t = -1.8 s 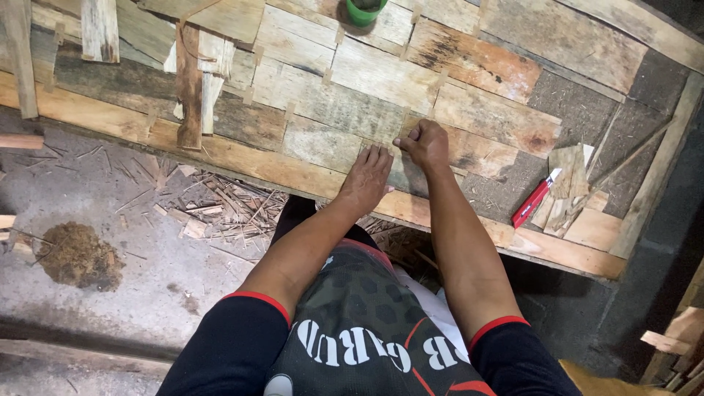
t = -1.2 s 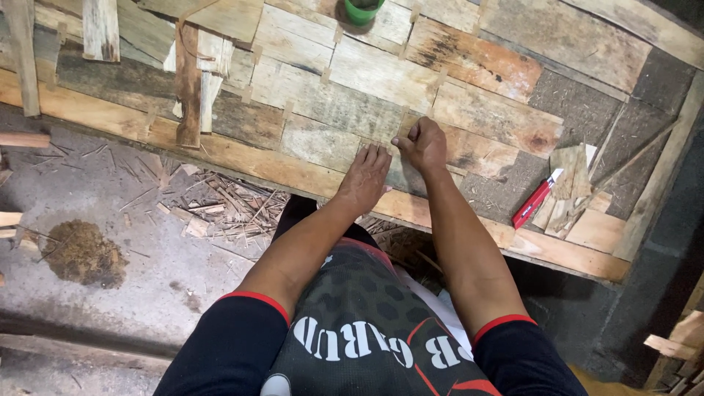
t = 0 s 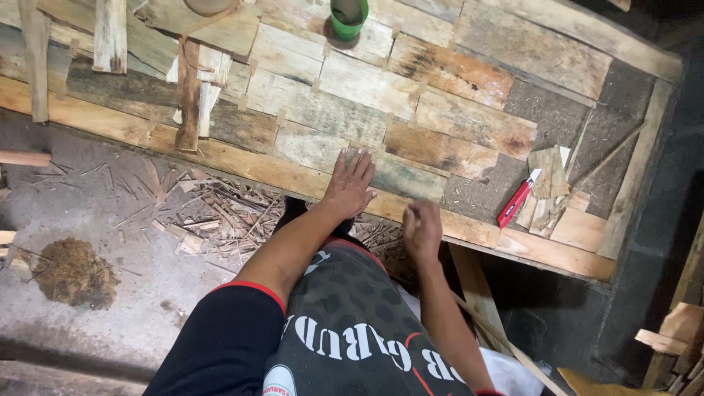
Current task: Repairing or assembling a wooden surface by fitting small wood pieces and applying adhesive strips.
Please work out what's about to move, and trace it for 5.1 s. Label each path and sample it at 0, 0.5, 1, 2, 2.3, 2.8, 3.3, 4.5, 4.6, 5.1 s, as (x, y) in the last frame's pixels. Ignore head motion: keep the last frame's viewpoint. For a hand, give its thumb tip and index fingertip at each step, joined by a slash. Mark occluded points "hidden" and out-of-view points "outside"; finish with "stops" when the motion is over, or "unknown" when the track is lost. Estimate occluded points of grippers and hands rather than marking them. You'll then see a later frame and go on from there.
red utility knife: (517, 199) (517, 199) (517, 199) (517, 199) (517, 199) (517, 199) (552, 203) (457, 184) (421, 166) (292, 100)
brown and white wood strips: (192, 96) (192, 96) (192, 96) (231, 117) (225, 114) (195, 103) (225, 97) stops
left hand: (374, 192)/(372, 161) (357, 210)/(354, 174) (277, 189)/(255, 166) (260, 154)/(210, 125) (247, 144)/(201, 117) (213, 143)/(198, 136) (276, 204)/(271, 211) (268, 142)/(268, 139) (265, 130)/(264, 124) (272, 100)/(256, 96)
right hand: (409, 210)/(410, 206) (416, 238)/(417, 236) (404, 231)/(405, 226) (379, 234)/(382, 246) (390, 237)/(391, 247) (492, 221)/(498, 220) (528, 216)/(545, 216) (476, 192)/(477, 183) (450, 181)/(451, 172) (378, 160)/(380, 145)

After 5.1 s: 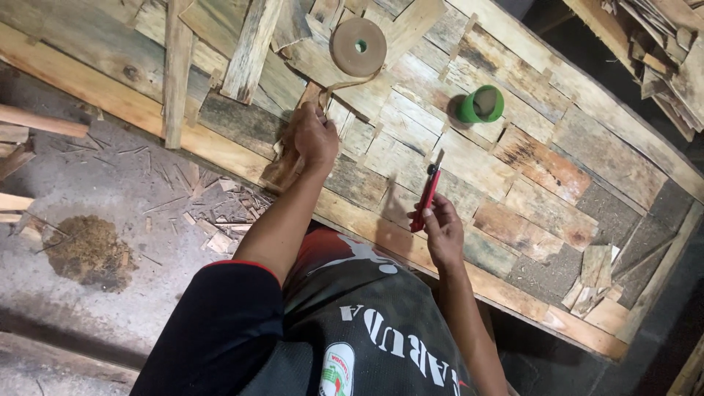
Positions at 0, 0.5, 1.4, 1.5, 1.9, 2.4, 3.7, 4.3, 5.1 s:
red utility knife: (428, 192) (407, 160) (368, 137) (368, 137) (365, 138) (365, 141) (360, 177) (327, 153) (327, 153)
small piece of brown tape: hidden hidden hidden hidden hidden hidden (341, 135) (405, 132) (491, 72)
left hand: (331, 118)/(319, 112) (335, 128)/(330, 121) (338, 137)/(343, 118) (336, 138)/(342, 119) (333, 138)/(341, 117) (332, 139)/(341, 120) (338, 153)/(334, 125) (403, 133)/(404, 108) (489, 65)/(494, 36)
right hand: (427, 208)/(429, 193) (414, 181)/(407, 168) (386, 140)/(377, 137) (387, 140)/(377, 136) (389, 140)/(375, 133) (394, 146)/(370, 132) (363, 160)/(364, 154) (409, 135)/(410, 135) (494, 77)/(494, 81)

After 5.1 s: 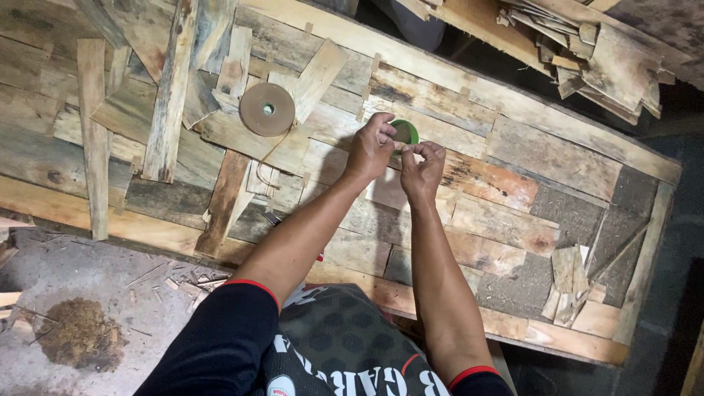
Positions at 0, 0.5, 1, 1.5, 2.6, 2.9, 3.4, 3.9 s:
small piece of brown tape: (400, 145) (394, 130) (396, 130) (401, 136) (398, 138) (380, 201) (370, 263) (380, 306)
left hand: (395, 142)/(393, 116) (398, 131)/(378, 117) (396, 126)/(382, 122) (397, 135)/(390, 108) (387, 138)/(381, 117) (376, 198)/(366, 178) (366, 256)/(362, 237) (378, 305)/(372, 285)
right hand: (406, 147)/(408, 150) (400, 134)/(405, 141) (403, 136)/(406, 143) (409, 139)/(412, 141) (418, 136)/(419, 136) (387, 204)/(395, 200) (377, 258)/(376, 257) (394, 294)/(392, 293)

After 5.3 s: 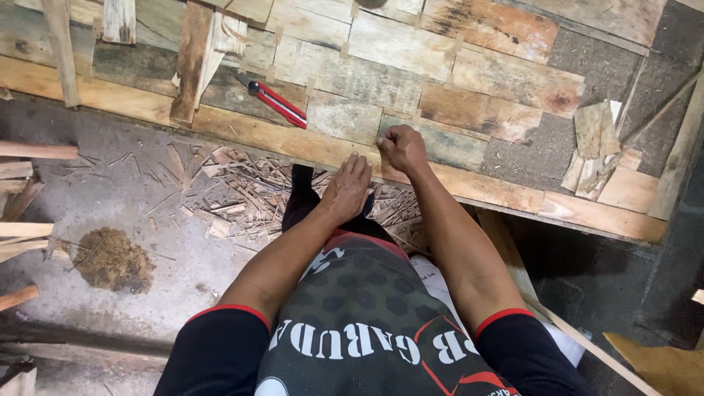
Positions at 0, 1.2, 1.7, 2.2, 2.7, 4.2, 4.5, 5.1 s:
left hand: (371, 190)/(369, 162) (369, 191)/(372, 167) (373, 195)/(376, 167) (375, 196)/(375, 167) (377, 199)/(376, 166) (378, 201)/(376, 166) (375, 194)/(368, 164) (295, 131)/(293, 130)
right hand: (378, 140)/(386, 148) (380, 136)/(392, 139) (376, 144)/(396, 142) (377, 140)/(400, 141) (377, 144)/(400, 141) (377, 138)/(399, 139) (373, 161)/(393, 139) (385, 171)/(390, 143)

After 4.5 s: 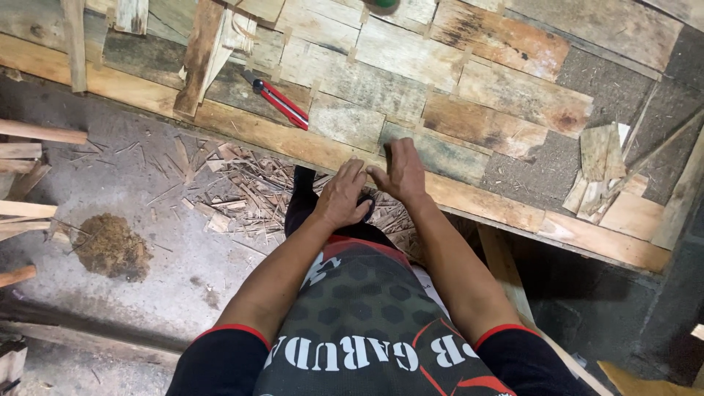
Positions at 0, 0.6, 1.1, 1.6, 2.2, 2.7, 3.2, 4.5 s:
red utility knife: (279, 101) (279, 101) (279, 101) (297, 65) (307, 69) (311, 46) (323, 26) outside
left hand: (368, 203)/(363, 172) (292, 134)/(290, 134) (220, 86)/(176, 97) (240, 110)/(232, 111) (280, 166)/(286, 167) (277, 108)/(278, 112) (258, 15)/(264, 7) (274, 20)/outside
right hand: (368, 169)/(390, 149) (380, 180)/(385, 153) (360, 106)/(358, 93) (317, 82)/(318, 60) (314, 79)/(328, 70) (317, 61)/(328, 65) (330, 52)/(340, 52) (321, 9)/(313, 7)

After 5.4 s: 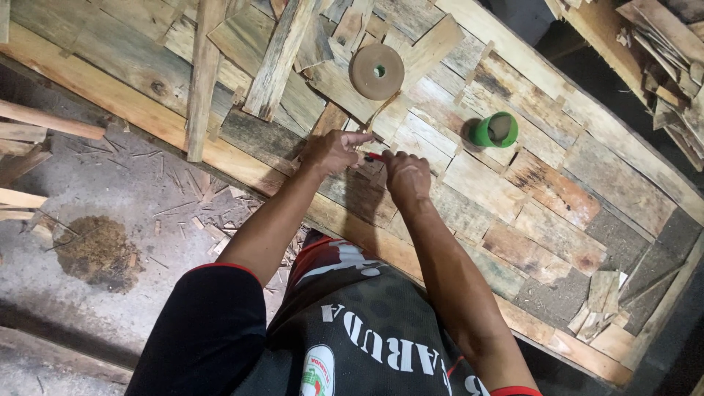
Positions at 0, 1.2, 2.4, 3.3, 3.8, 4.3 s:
red utility knife: (375, 157) (369, 192) stops
small piece of brown tape: hidden (368, 173) (373, 171) (461, 146) (484, 122) (476, 119)
left hand: (357, 159)/(372, 137) (367, 178)/(368, 145) (371, 168)/(370, 171) (461, 141)/(458, 139) (471, 112)/(470, 97) (474, 116)/(446, 106)
right hand: (395, 166)/(390, 161) (377, 175)/(373, 171) (381, 169)/(385, 154) (464, 152)/(465, 149) (490, 128)/(503, 129) (486, 121)/(500, 124)

